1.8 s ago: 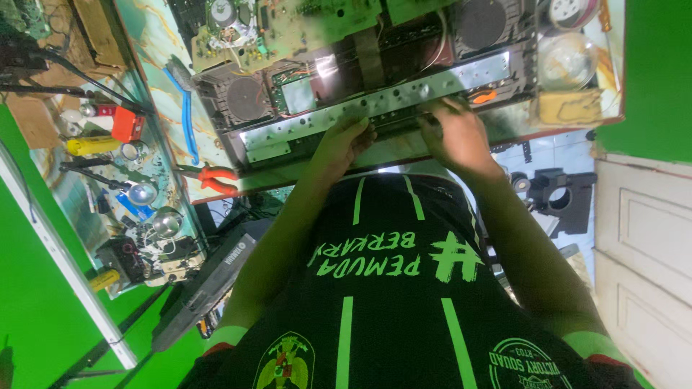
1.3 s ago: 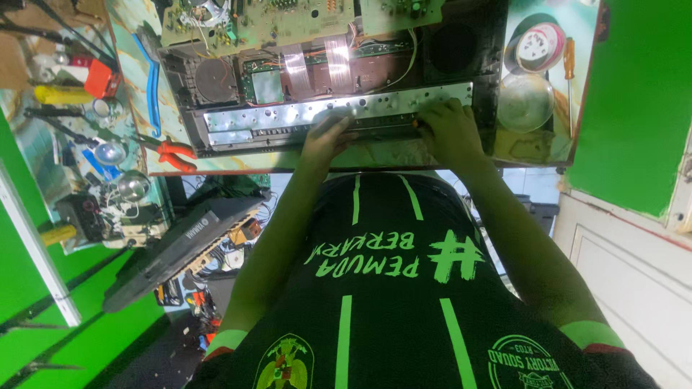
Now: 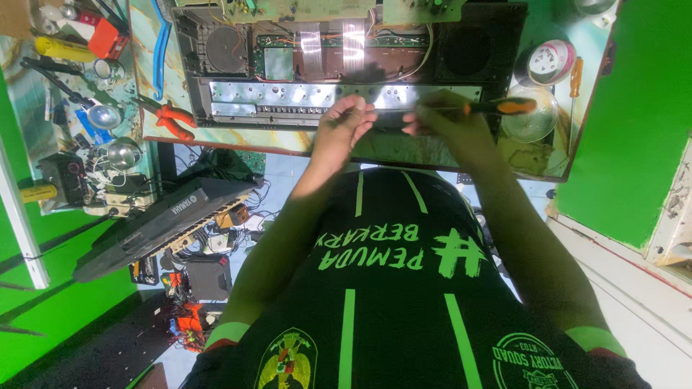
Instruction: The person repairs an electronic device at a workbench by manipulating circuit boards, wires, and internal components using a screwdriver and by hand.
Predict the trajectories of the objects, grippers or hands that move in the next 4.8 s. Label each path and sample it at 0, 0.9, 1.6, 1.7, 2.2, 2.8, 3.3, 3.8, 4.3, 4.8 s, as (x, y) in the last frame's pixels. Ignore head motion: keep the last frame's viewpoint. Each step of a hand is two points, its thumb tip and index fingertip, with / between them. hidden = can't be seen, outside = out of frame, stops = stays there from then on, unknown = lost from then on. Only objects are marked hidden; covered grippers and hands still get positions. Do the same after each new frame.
long screwdriver with orange and black handle: (471, 108) (503, 153) (519, 140) (515, 141) (511, 140) (509, 142) (509, 142) (519, 144) (516, 143) (523, 139)
left hand: (359, 105)/(365, 102) (356, 98)/(364, 89) (364, 99)/(370, 89) (361, 98)/(368, 88) (360, 98)/(367, 86) (361, 99)/(369, 87) (359, 95)/(369, 87) (367, 97)/(376, 88) (372, 97)/(381, 85) (367, 95)/(381, 85)
right hand: (421, 112)/(416, 110) (412, 117)/(414, 111) (414, 107)/(413, 104) (411, 107)/(411, 103) (406, 107)/(408, 104) (406, 107)/(407, 104) (405, 106)/(407, 101) (408, 106)/(408, 101) (408, 102)/(409, 99) (410, 100)/(410, 97)

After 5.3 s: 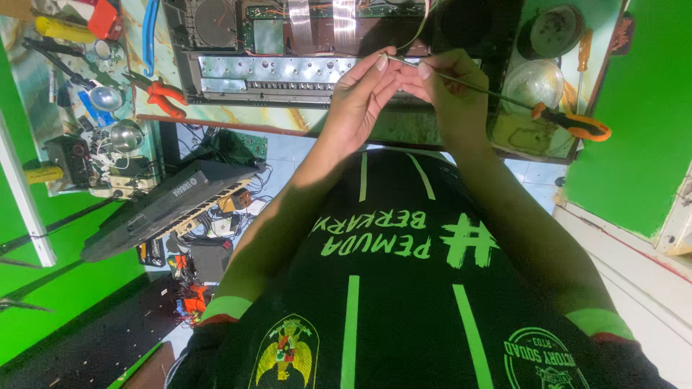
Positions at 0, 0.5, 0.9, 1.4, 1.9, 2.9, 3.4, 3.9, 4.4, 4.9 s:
long screwdriver with orange and black handle: (542, 111) (544, 107) (544, 111) (555, 108) (551, 105) (551, 113) (535, 149) (505, 154) (498, 161) (512, 155)
left hand: (378, 65)/(391, 50) (376, 62)/(392, 48) (375, 60)/(392, 50) (391, 67)/(404, 52) (391, 68)/(403, 51) (331, 65)/(344, 64) (345, 76)/(349, 65) (366, 86)/(368, 60) (376, 91)/(370, 70) (394, 114)/(400, 104)
right hand: (424, 66)/(422, 64) (427, 65)/(425, 63) (425, 69)/(424, 66) (430, 64)/(427, 61) (432, 64)/(430, 60) (429, 72)/(431, 70) (433, 91)/(437, 86) (418, 98)/(422, 94) (423, 100)/(425, 100) (432, 98)/(435, 99)

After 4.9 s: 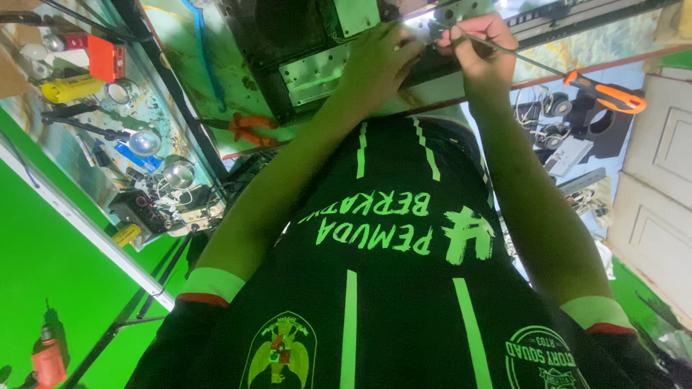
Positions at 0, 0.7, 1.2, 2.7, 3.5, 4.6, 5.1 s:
long screwdriver with orange and black handle: (574, 78) (615, 42) (616, 41) (635, 57) (655, 101) (669, 98) (662, 3)
left hand: (412, 63)/(417, 49) (397, 56)/(411, 46) (406, 68)/(412, 54) (392, 4)/(401, 34) (412, 9)/outside (429, 15)/outside (408, 14)/(409, 28)
right hand: (455, 32)/(459, 32) (460, 21)/(465, 22) (459, 24)/(461, 21) (455, 29)/(458, 25) (470, 27)/(472, 20) (476, 20)/(477, 17) (479, 12)/(469, 23)

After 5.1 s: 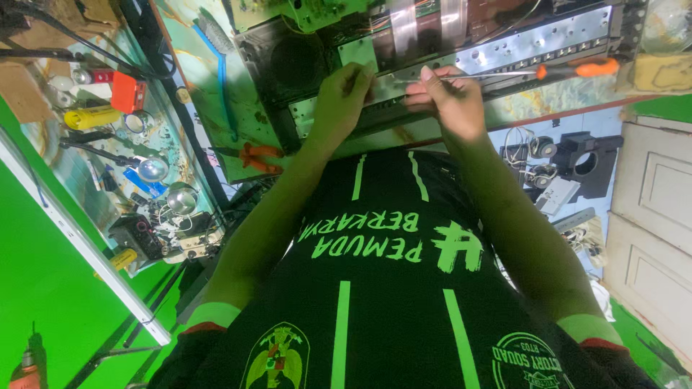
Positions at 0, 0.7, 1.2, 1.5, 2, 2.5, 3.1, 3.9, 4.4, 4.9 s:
long screwdriver with orange and black handle: (545, 71) (480, 59) (358, 64) stops
left hand: (371, 72)/(374, 82) (384, 88)/(380, 86) (387, 77)/(382, 72) (423, 39)/(418, 50) outside outside outside outside stops
right hand: (426, 72)/(420, 80) (395, 77)/(383, 93) (436, 75)/(427, 86) (480, 34)/(477, 39) outside outside outside stops

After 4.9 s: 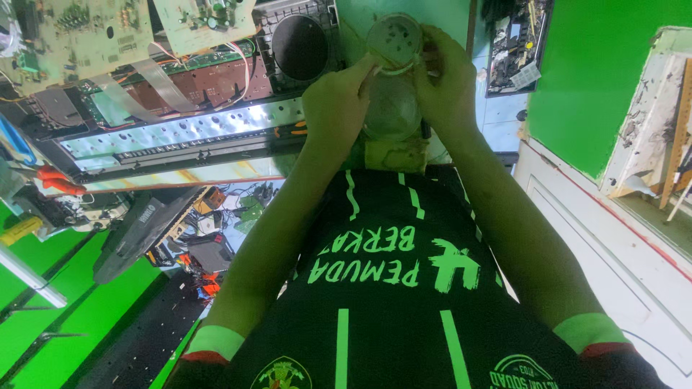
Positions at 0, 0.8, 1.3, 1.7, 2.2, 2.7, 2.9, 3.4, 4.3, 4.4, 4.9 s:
small round container of screws: (394, 43) (396, 44) (394, 43) (387, 21) (380, 6) (431, 201) stops
green and white mug with screws inside: outside outside outside outside outside outside outside outside (347, 220) (349, 224) (354, 238)
left hand: (374, 70)/(375, 61) (376, 68)/(373, 63) (374, 69)/(373, 60) (378, 62)/(378, 47) (379, 63)/(377, 47) (381, 19)/outside outside (402, 1)/outside (357, 218)/(308, 174) (357, 221)/(307, 180) (360, 229)/(314, 194)
right hand: (416, 59)/(425, 27) (416, 58)/(424, 25) (416, 55)/(424, 23) (414, 54)/(421, 19) (408, 55)/(415, 17) (438, 3)/outside outside outside (396, 213)/(402, 186) (396, 213)/(402, 189) (396, 225)/(402, 204)

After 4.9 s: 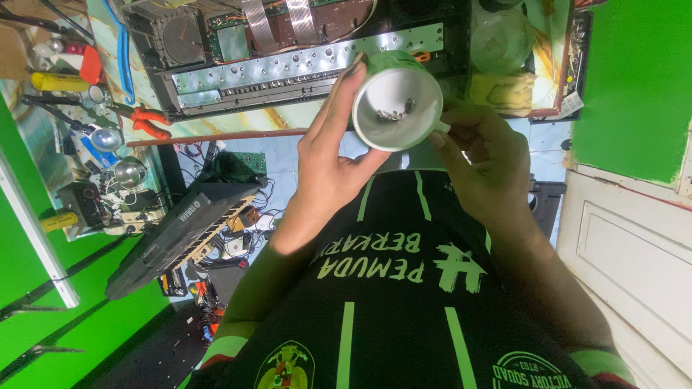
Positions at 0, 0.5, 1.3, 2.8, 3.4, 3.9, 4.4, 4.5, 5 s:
green and white mug with screws inside: (397, 106) (394, 105) (393, 96) (397, 84) (398, 82) (400, 78) (409, 70) (411, 62) (437, 12)
left hand: (396, 142)/(357, 71) (396, 146)/(353, 73) (398, 143)/(346, 73) (398, 132)/(343, 61) (399, 129)/(338, 60) (399, 127)/(341, 58) (406, 116)/(356, 37) (411, 107)/(362, 29) (428, 18)/outside
right hand: (434, 139)/(441, 114) (436, 143)/(442, 119) (438, 134)/(438, 112) (436, 122)/(438, 102) (435, 120)/(435, 100) (438, 119)/(440, 96) (443, 92)/(440, 90) (443, 80)/(440, 78) outside

